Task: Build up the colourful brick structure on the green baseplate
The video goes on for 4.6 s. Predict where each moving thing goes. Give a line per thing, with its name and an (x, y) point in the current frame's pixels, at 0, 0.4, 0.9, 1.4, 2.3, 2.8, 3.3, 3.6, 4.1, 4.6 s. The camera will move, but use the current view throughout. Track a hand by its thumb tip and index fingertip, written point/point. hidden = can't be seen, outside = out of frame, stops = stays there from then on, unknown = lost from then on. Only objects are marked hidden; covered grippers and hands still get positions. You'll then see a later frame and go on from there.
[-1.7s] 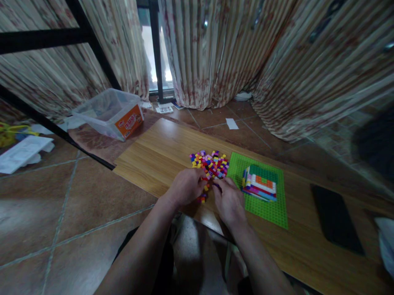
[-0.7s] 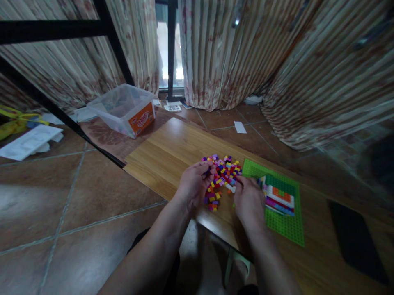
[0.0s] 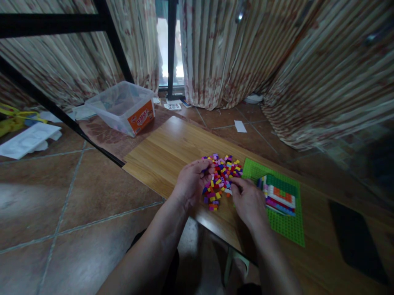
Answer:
handful of dark purple bricks: (204, 173) (203, 172) (209, 178) (195, 170) (196, 171) (211, 179) (202, 172) (204, 172) (201, 171) (205, 169)
left hand: (211, 162)/(212, 164) (209, 162)/(211, 163) (213, 167)/(216, 170) (198, 158)/(199, 159) (199, 161)/(202, 161) (212, 167)/(217, 167) (204, 162)/(208, 162) (202, 161)/(207, 160) (201, 159)/(205, 159) (225, 160)/(221, 165)
right hand: (234, 185)/(229, 180) (229, 181)/(229, 185) (229, 176)/(226, 173) (217, 182)/(212, 180) (214, 181)/(213, 180) (230, 163)/(224, 161) (229, 153)/(228, 157) (215, 153)/(211, 156) (217, 159)/(216, 158) (219, 159)/(221, 160)

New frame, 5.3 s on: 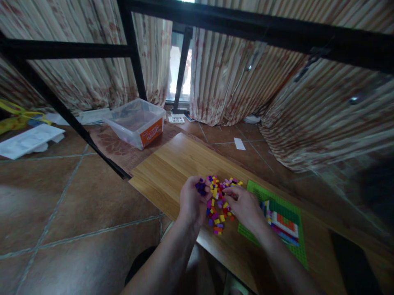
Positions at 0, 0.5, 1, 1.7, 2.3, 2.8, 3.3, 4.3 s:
handful of dark purple bricks: (201, 188) (197, 188) (199, 188) (202, 189) (204, 190) (205, 192) (204, 192) (207, 193)
left hand: (202, 180)/(202, 181) (198, 180)/(201, 178) (201, 179)/(203, 179) (205, 180)/(207, 181) (208, 180)/(210, 182) (204, 179)/(210, 179) (201, 179)/(208, 178) (211, 177)/(213, 185)
right hand: (226, 194)/(220, 192) (213, 180)/(208, 180) (220, 184)/(212, 182) (222, 185)/(219, 184) (220, 184)/(219, 186) (219, 180)/(213, 180) (217, 185)/(215, 188) (222, 184)/(218, 187)

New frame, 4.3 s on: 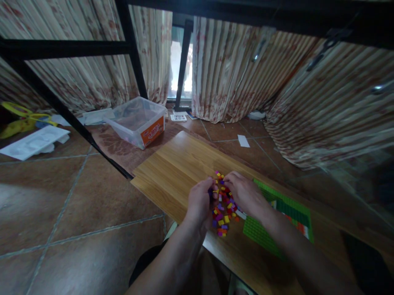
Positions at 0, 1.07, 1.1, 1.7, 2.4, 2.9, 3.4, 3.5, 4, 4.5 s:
handful of dark purple bricks: (211, 193) (211, 193) (212, 194) (215, 194) (217, 194) (219, 196) (217, 195) (217, 195) (219, 195) (223, 199)
left hand: (214, 177)/(216, 185) (215, 183)/(216, 182) (215, 183)/(216, 182) (218, 180)/(221, 185) (221, 181)/(224, 186) (219, 181)/(227, 185) (220, 183)/(224, 183) (222, 183)/(225, 183) (223, 184)/(226, 184) (224, 185)/(229, 186)
right hand: (226, 183)/(222, 186) (228, 187)/(221, 183) (231, 185)/(225, 182) (250, 194)/(242, 192) (242, 195)/(237, 192) (240, 190)/(236, 187) (241, 197)/(233, 196) (240, 196)/(232, 197) (239, 196)/(233, 195) (246, 191)/(240, 189)

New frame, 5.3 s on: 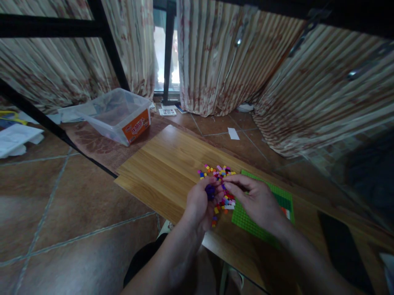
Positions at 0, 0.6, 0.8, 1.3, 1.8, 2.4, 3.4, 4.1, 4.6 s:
handful of dark purple bricks: (211, 192) (209, 190) (208, 189) (206, 188) (204, 187) (205, 187) (206, 188) (222, 199) (224, 200)
left hand: (212, 180)/(216, 180) (212, 179)/(216, 179) (209, 178)/(212, 178) (209, 178)/(211, 177) (205, 177)/(209, 175) (206, 176)/(210, 175) (207, 175)/(211, 177) (228, 182)/(229, 193) (223, 184)/(231, 193)

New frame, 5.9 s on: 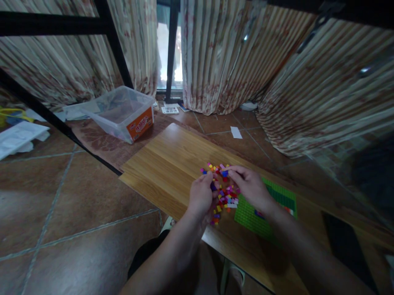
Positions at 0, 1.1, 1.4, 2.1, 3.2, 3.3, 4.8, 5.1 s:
handful of dark purple bricks: (213, 187) (227, 192) (235, 199) (254, 207) (279, 230) stops
small dark purple brick: hidden (250, 189) (247, 197) (326, 222) (294, 215) stops
left hand: (214, 171)/(218, 177) (229, 176)/(234, 185) (236, 185)/(241, 190) (253, 194)/(263, 197) (278, 215)/(289, 219) (279, 215)/(290, 220) stops
right hand: (227, 172)/(221, 174) (254, 186)/(247, 192) (252, 198)/(244, 194) (329, 225)/(324, 218) (297, 215)/(291, 210) (295, 216)/(289, 210) (300, 212)/(297, 209) (298, 212)/(298, 209)

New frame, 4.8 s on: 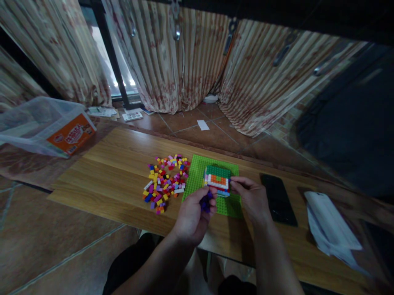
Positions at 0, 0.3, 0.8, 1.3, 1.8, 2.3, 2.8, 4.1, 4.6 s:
small dark purple brick: hidden hidden (213, 193) (215, 193) (216, 191) (240, 179) (234, 182) (230, 185) (230, 185)
left hand: (208, 188)/(214, 190) (208, 188)/(214, 191) (213, 184)/(213, 190) (217, 186)/(214, 192) (218, 188)/(215, 198) (213, 183)/(212, 195) stops
right hand: (230, 181)/(231, 179) (229, 181)/(232, 179) (229, 182)/(230, 181) (217, 196)/(213, 191) (218, 196)/(215, 189) (242, 181)/(241, 176) (235, 182)/(233, 183) (229, 184)/(229, 184) (230, 181)/(229, 186)

